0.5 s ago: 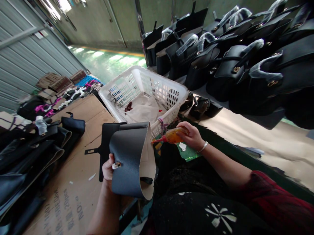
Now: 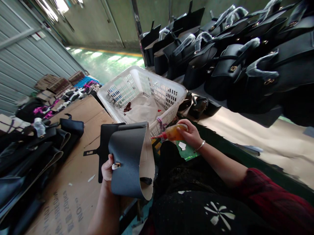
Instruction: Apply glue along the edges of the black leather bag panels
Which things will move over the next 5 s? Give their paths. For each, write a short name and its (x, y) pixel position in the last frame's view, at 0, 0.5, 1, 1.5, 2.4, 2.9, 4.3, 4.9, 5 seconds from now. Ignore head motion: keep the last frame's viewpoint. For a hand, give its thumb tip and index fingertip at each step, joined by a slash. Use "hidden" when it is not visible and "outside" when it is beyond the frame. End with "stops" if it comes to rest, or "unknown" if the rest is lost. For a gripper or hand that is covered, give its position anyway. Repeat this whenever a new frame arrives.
black leather handbag: hidden (127, 160) (128, 159) (128, 159) (129, 159) hidden (126, 151) stops
glue squeeze bottle with red nozzle: (174, 133) (172, 140) (175, 156) (174, 143) (181, 163) (179, 171) (185, 144) (184, 148) (185, 150)
right hand: (176, 128)/(177, 126) (174, 135)/(174, 133) (176, 149)/(176, 147) (176, 138)/(178, 136) (183, 156)/(183, 152) (182, 164)/(181, 160) (187, 140)/(188, 136) (187, 143)/(187, 140) (188, 144)/(188, 142)

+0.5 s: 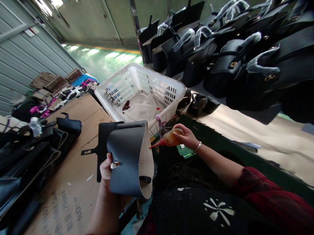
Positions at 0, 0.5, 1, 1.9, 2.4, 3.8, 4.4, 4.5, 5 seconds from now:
black leather handbag: (126, 159) (126, 158) (127, 158) (128, 157) hidden (124, 150) stops
glue squeeze bottle with red nozzle: (171, 138) (175, 154) (173, 141) (180, 161) (178, 170) (185, 142) (183, 147) (184, 148) (188, 149)
right hand: (173, 133)/(173, 131) (175, 148)/(175, 145) (176, 136)/(177, 134) (182, 154)/(182, 150) (181, 162)/(180, 158) (186, 138)/(187, 134) (186, 141)/(186, 138) (187, 142)/(187, 140) (192, 144)/(191, 141)

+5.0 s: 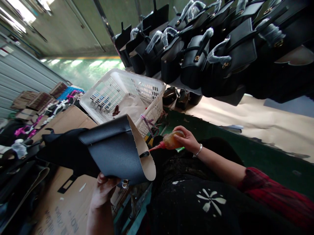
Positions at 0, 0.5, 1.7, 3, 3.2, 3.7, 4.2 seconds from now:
left hand: (119, 180)/(114, 177) (120, 179)/(115, 174) (120, 180)/(116, 174) (121, 180)/(117, 175) (121, 180)/(117, 173) (122, 179)/(118, 172) (121, 179)/(117, 174)

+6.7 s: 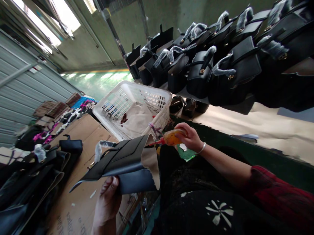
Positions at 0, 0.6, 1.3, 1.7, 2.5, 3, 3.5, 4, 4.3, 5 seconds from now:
black leather handbag: (127, 164) (130, 162) (127, 162) (127, 160) (125, 162) (126, 167) (126, 173) (129, 172) stops
glue squeeze bottle with red nozzle: (173, 137) (175, 139) (176, 139) (177, 143) (178, 142) (177, 148) (178, 147) (179, 143) (179, 150) (179, 157)
left hand: (117, 178)/(117, 176) (123, 175)/(123, 171) (118, 174)/(119, 169) (117, 170)/(116, 167) (113, 174)/(112, 170) (117, 185)/(114, 183) (118, 192)/(119, 189) (123, 191)/(120, 188) (125, 189)/(121, 192) (125, 188)/(122, 190)
right hand: (174, 134)/(175, 130) (177, 136)/(178, 132) (177, 135)/(178, 133) (179, 139)/(179, 137) (181, 137)/(182, 135) (178, 142)/(178, 140) (179, 142)/(180, 140) (181, 138)/(182, 136) (179, 144)/(180, 142) (180, 150)/(180, 149)

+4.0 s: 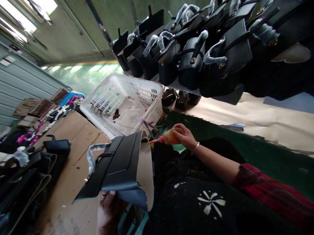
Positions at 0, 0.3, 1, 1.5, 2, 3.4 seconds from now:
black leather handbag: (120, 170) (121, 168) (121, 168) (121, 168) (122, 167) (124, 176)
glue squeeze bottle with red nozzle: (171, 137) (171, 144) (171, 150) (173, 147) (173, 147) (176, 154)
left hand: (114, 189)/(112, 187) (116, 188)/(112, 191) (116, 187)/(113, 188) (117, 187)/(116, 186) (117, 187)/(116, 184) (104, 195)/(107, 190)
right hand: (173, 132)/(174, 129) (171, 138)/(172, 136) (172, 144)/(172, 142) (173, 142)/(174, 140) (175, 142)/(176, 140) (177, 144)/(171, 145)

